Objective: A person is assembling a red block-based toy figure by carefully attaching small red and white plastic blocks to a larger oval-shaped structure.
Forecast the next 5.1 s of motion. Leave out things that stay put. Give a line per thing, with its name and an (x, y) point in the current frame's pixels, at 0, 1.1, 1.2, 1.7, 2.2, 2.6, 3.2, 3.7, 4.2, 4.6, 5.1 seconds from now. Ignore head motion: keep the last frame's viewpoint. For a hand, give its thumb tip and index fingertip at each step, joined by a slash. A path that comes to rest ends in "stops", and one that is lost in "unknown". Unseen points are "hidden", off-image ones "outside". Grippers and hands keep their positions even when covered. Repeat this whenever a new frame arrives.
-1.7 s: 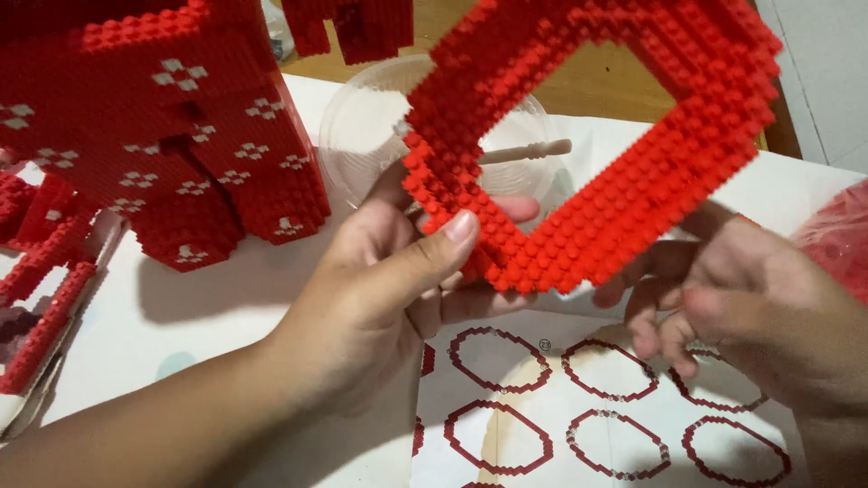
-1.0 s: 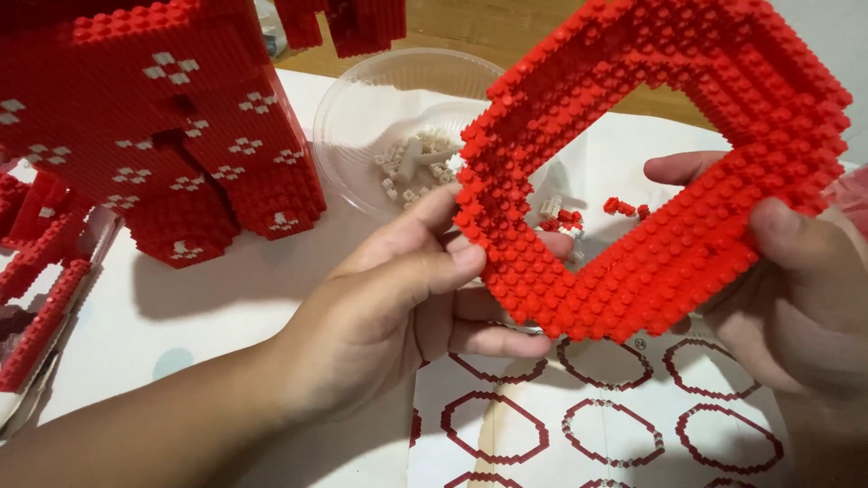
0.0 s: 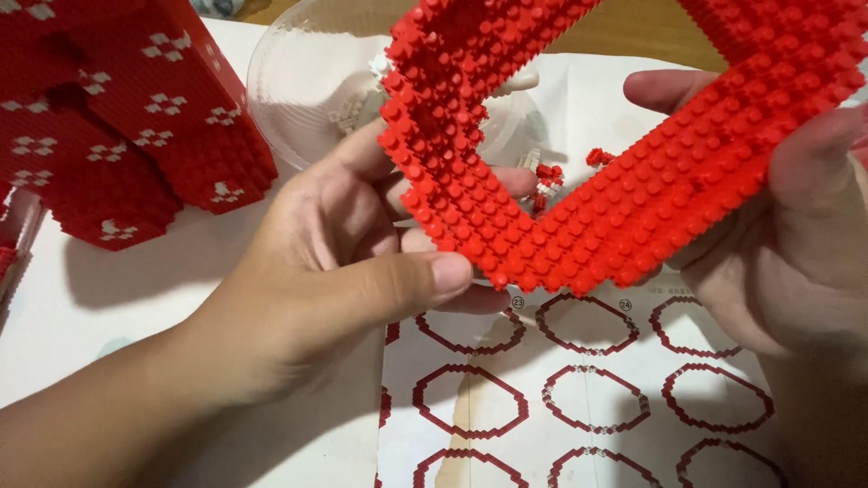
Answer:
red oval block structure: (667, 176) (664, 177) (663, 177) (661, 180) (662, 182) (648, 195) (642, 158) (611, 117) (641, 151) (632, 161) (629, 165)
left hand: (455, 273)/(472, 113) (475, 292)/(480, 120) (477, 289)/(481, 120) (475, 299)/(481, 113) (479, 303)/(463, 116) (439, 242)/(455, 107) (430, 229)/(451, 125) (388, 160)/(433, 100) (319, 91)/(471, 154) (306, 81)/(463, 140) (308, 89)/(438, 101)
right hand: (850, 107)/(666, 105) (839, 119)/(655, 111) (832, 127)/(652, 110) (839, 133)/(653, 102) (806, 189)/(654, 124) (806, 184)/(648, 117) (838, 65)/(720, 93) (644, 185)/(636, 154) (576, 228)/(602, 222) (548, 235)/(554, 199) (604, 215)/(601, 166)

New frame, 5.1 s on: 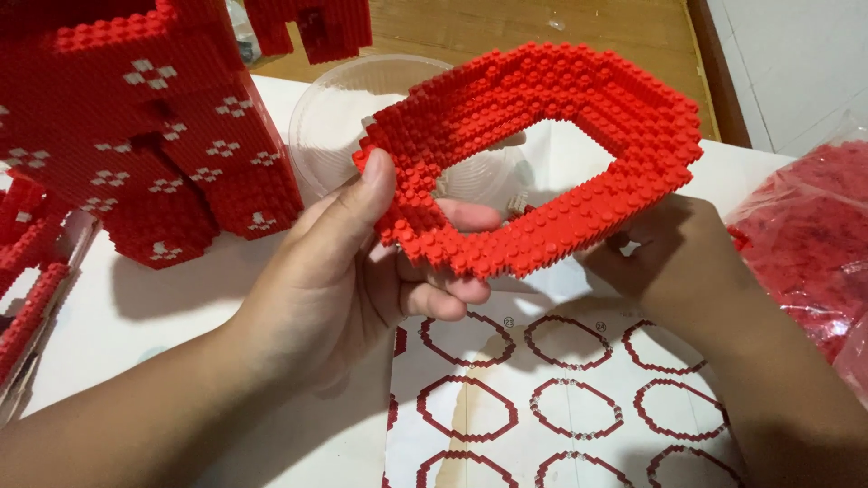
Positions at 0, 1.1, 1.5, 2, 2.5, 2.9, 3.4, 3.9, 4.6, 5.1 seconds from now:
red oval block structure: (590, 214) (581, 213) (589, 217) (591, 225) (590, 218) (571, 200) (568, 206) (560, 204) (561, 194) (555, 174)
left hand: (364, 156)/(450, 161) (407, 204)/(445, 148) (452, 255)/(447, 141) (460, 255)/(447, 148) (431, 233)/(449, 146) (415, 192)/(439, 156) (406, 202)/(445, 167) (416, 198)/(448, 181) (426, 196)/(445, 240) (419, 232)/(442, 157)
right hand: (581, 251)/(578, 211) (565, 256)/(561, 208) (549, 273)/(542, 211) (582, 231)/(586, 208) (592, 234)/(591, 216) (589, 238)/(580, 206) (562, 250)/(562, 225) (578, 268)/(559, 226) (584, 281)/(598, 257) (620, 264)/(629, 243)

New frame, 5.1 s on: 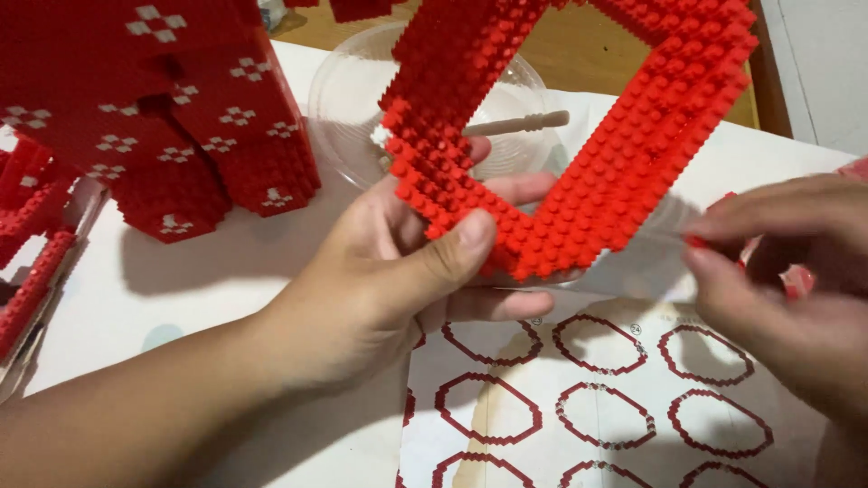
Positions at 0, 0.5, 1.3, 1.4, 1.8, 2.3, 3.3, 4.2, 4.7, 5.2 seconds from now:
red oval block structure: (631, 152) (656, 144) (652, 111) (654, 111) (656, 111) (654, 111) (666, 127) (682, 154) stops
small red block: (696, 243) (610, 299) (598, 283) (596, 281) (594, 284) (594, 282) (616, 301) (640, 330) (630, 334) (626, 332)
left hand: (470, 212)/(487, 129) (492, 237)/(494, 145) (510, 262)/(488, 151) (516, 274)/(522, 175) (520, 276)/(478, 158) (522, 282)/(484, 163) (513, 273)/(497, 179) (552, 320)/(526, 224) (544, 335)/(527, 226) (538, 332)/(526, 224)
right hand: (674, 260)/(688, 237) (609, 318)/(629, 281) (605, 295)/(627, 267) (606, 296)/(628, 269) (604, 299)/(627, 270) (605, 303)/(623, 280) (619, 307)/(648, 265) (630, 341)/(668, 292) (632, 359)/(655, 300) (634, 357)/(656, 306)

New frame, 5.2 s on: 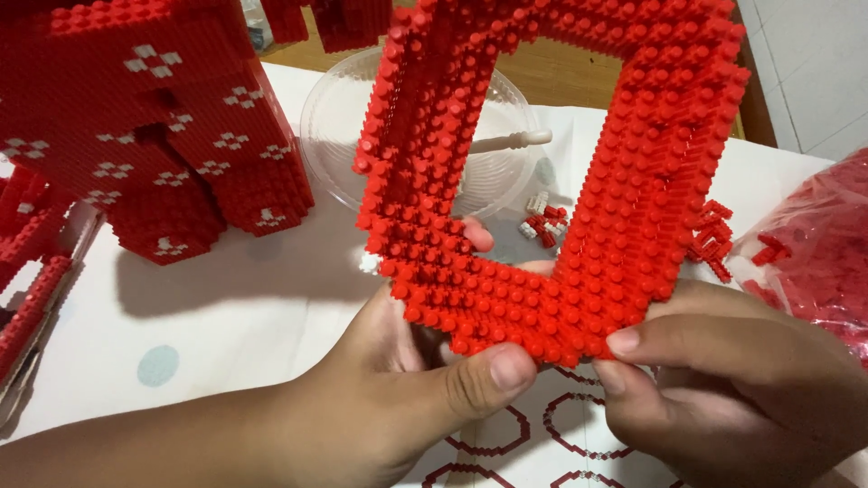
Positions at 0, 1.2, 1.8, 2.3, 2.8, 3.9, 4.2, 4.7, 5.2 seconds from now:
red oval block structure: (647, 186) (662, 192) (679, 219) (712, 223) (577, 149) (590, 165) (584, 159) (594, 147) (593, 150)
small red block: (604, 350) (621, 367) hidden hidden hidden hidden hidden hidden hidden
left hand: (505, 358)/(503, 248) (485, 350)/(496, 240) (424, 311)/(564, 284) (434, 223)/(585, 258) (420, 198)/(456, 169) (426, 192)/(474, 187) (422, 187)/(476, 181) (423, 206)/(479, 180) (422, 207)/(478, 185)
right hand: (612, 374)/(630, 325) (616, 350)/(649, 304) (750, 265)/(769, 214) (730, 273)/(754, 218) (563, 387)/(542, 374) (570, 394)/(543, 376) (572, 399)/(545, 388) (566, 407)/(531, 346) (574, 374)/(539, 349)

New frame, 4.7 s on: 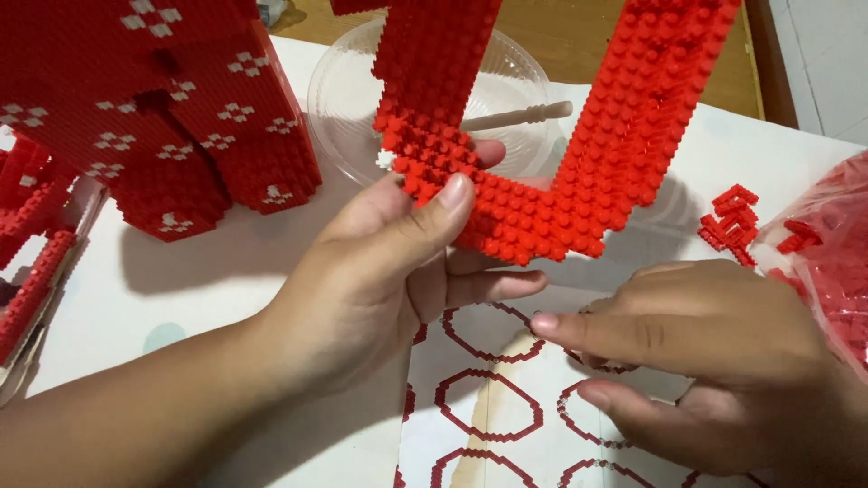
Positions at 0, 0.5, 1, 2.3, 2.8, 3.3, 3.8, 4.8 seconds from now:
red oval block structure: (637, 108) (635, 113) (630, 122) (642, 125) (655, 125) (682, 170) (681, 166) (663, 199)
left hand: (444, 174)/(503, 149) (443, 176)/(501, 156) (443, 176)/(499, 158) (444, 178)/(501, 158) (448, 185)/(510, 165) (470, 204)/(541, 193) (472, 195)/(540, 176) (486, 214)/(511, 200)
right hand: (589, 393)/(554, 329) (594, 360)/(557, 333) (593, 381)/(564, 364) (591, 380)/(559, 359) (620, 314)/(641, 280) (624, 316)/(638, 261) (640, 332)/(689, 265) (761, 180)/(694, 182)

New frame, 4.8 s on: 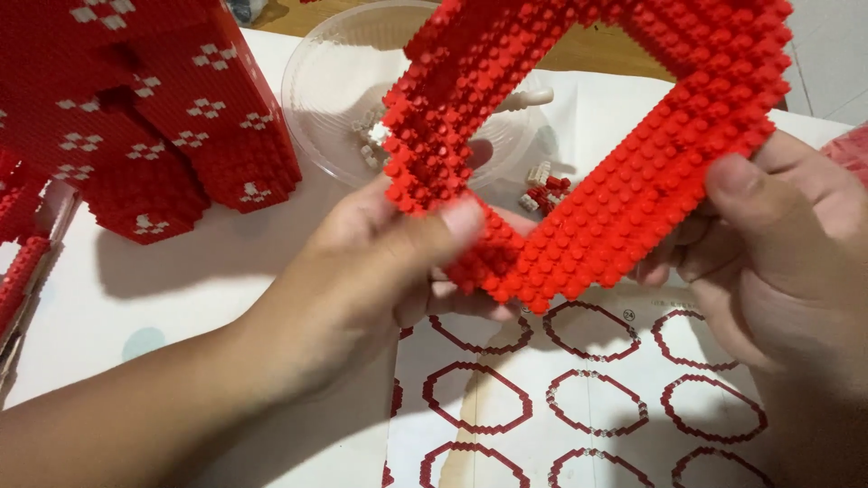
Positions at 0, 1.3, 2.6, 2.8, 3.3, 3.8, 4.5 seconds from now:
red oval block structure: (637, 183) (627, 131) (614, 224) (616, 224) (615, 225) (619, 222) (693, 208)
small white block: hidden hidden (549, 325) (553, 329) (552, 324) (549, 326) (569, 322)
left hand: (457, 205)/(487, 190) (462, 199)/(483, 154) (506, 295)/(508, 179) (502, 288)/(504, 187) (497, 276)/(504, 184) (496, 277)/(503, 184) (470, 215)/(525, 209)
right hand: (735, 161)/(671, 166) (560, 254)/(522, 189) (560, 338)/(563, 309) (588, 351)/(580, 322) (579, 341)/(572, 321) (594, 361)/(566, 328) (539, 361)/(593, 319)

